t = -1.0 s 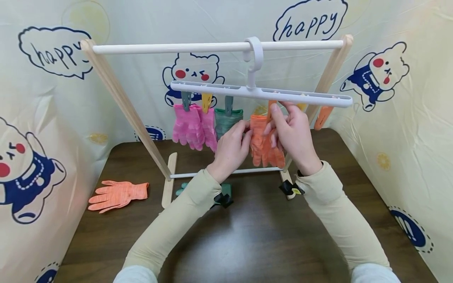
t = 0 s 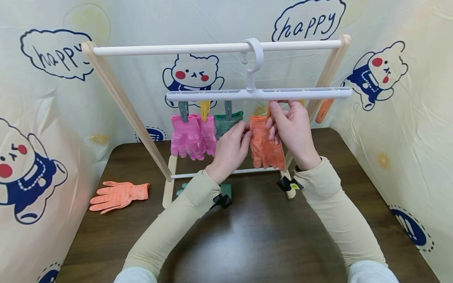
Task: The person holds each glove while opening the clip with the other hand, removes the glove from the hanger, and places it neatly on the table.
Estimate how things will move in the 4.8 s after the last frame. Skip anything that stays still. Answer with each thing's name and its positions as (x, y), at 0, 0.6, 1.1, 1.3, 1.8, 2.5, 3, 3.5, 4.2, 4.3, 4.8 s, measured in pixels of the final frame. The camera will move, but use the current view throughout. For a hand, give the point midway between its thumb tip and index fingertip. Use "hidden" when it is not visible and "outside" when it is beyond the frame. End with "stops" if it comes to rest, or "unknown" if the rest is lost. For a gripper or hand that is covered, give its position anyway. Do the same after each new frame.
orange glove: (265, 143) (265, 144) (260, 149) (258, 153) (251, 159) (241, 164) (225, 165) (207, 167) (184, 175) (179, 177) (156, 181)
left hand: (246, 130) (249, 135) (245, 141) (243, 145) (236, 152) (225, 158) (209, 159) (191, 162) (168, 170) (164, 171) (142, 176)
right hand: (263, 101) (269, 98) (267, 100) (268, 101) (264, 109) (256, 132) (259, 146) (264, 152) (270, 158) stops

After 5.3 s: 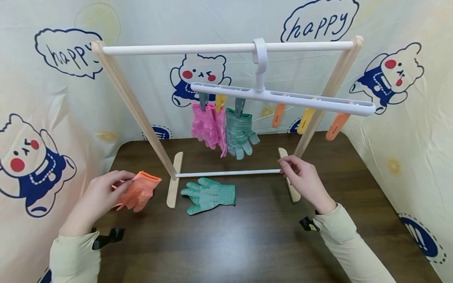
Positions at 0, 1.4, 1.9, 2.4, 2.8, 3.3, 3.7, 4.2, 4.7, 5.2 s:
orange glove: (139, 191) (136, 215) (139, 214) (107, 226) stops
left hand: (126, 182) (111, 198) (112, 199) (132, 203) (140, 201) (160, 191) (170, 180) (182, 170) (198, 163) (211, 154)
right hand: (274, 164) (274, 167) (274, 169) (272, 171) (272, 171) (271, 170) (271, 168) (272, 162) (266, 154) (252, 139)

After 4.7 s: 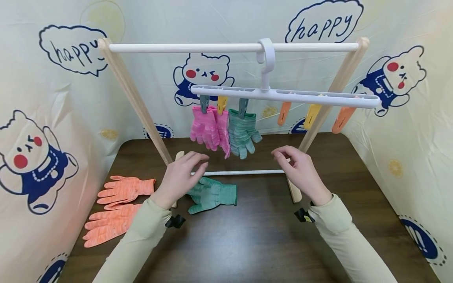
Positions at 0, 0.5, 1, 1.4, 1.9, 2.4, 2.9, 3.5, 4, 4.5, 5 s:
green glove: (243, 134) (243, 134) (243, 134) (243, 134) (243, 134) (243, 134) (243, 134) (242, 142) stops
left hand: (201, 163) (214, 154) (222, 143) (225, 140) (230, 139) (231, 140) (228, 138) (225, 132) (226, 135) (226, 136) (227, 139)
right hand: (268, 154) (255, 139) (248, 126) (241, 116) (236, 103) stops

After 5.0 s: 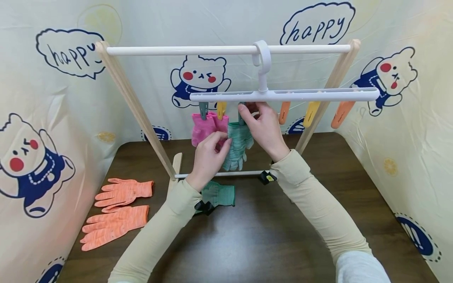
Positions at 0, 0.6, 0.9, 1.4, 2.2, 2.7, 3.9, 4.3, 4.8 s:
green glove: (238, 145) (238, 155) (238, 158) (239, 162) (237, 173) (227, 193) (213, 226) (212, 231) (208, 231)
left hand: (224, 140) (225, 152) (226, 154) (227, 157) (224, 169) (213, 188) (209, 213) (209, 215) (194, 219)
right hand: (234, 104) (235, 105) (235, 106) (234, 112) (244, 139) (252, 143) (251, 147) (251, 148) (251, 151)

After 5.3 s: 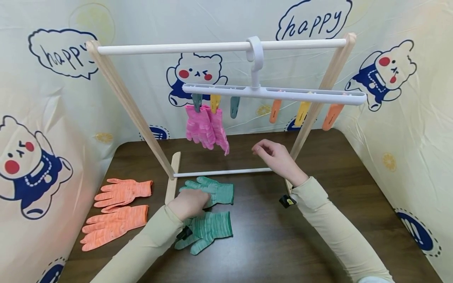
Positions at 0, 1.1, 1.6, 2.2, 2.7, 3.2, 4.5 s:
left hand: (196, 211) (211, 185) (214, 171) (212, 147) (215, 135) stops
right hand: (247, 149) (239, 141) (234, 136) (228, 129) (229, 128) (221, 122) (208, 104)

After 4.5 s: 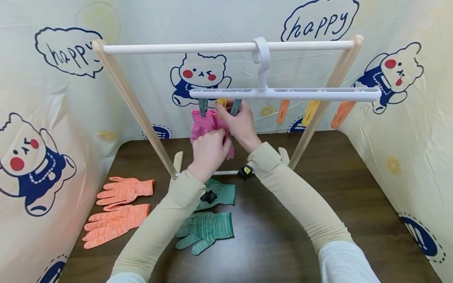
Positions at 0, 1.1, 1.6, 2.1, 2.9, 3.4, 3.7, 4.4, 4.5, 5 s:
pink glove: (225, 134) (227, 140) (228, 146) (229, 154) (228, 154) (227, 155) (227, 155) (238, 160) (240, 162) (255, 170)
left hand: (221, 137) (220, 147) (222, 154) (223, 161) (222, 164) (221, 164) (220, 166) (227, 172) (228, 173) (243, 176)
right hand: (212, 104) (216, 103) (217, 105) (220, 106) (222, 104) (224, 115) (235, 124) (255, 142) (257, 143) (269, 146)

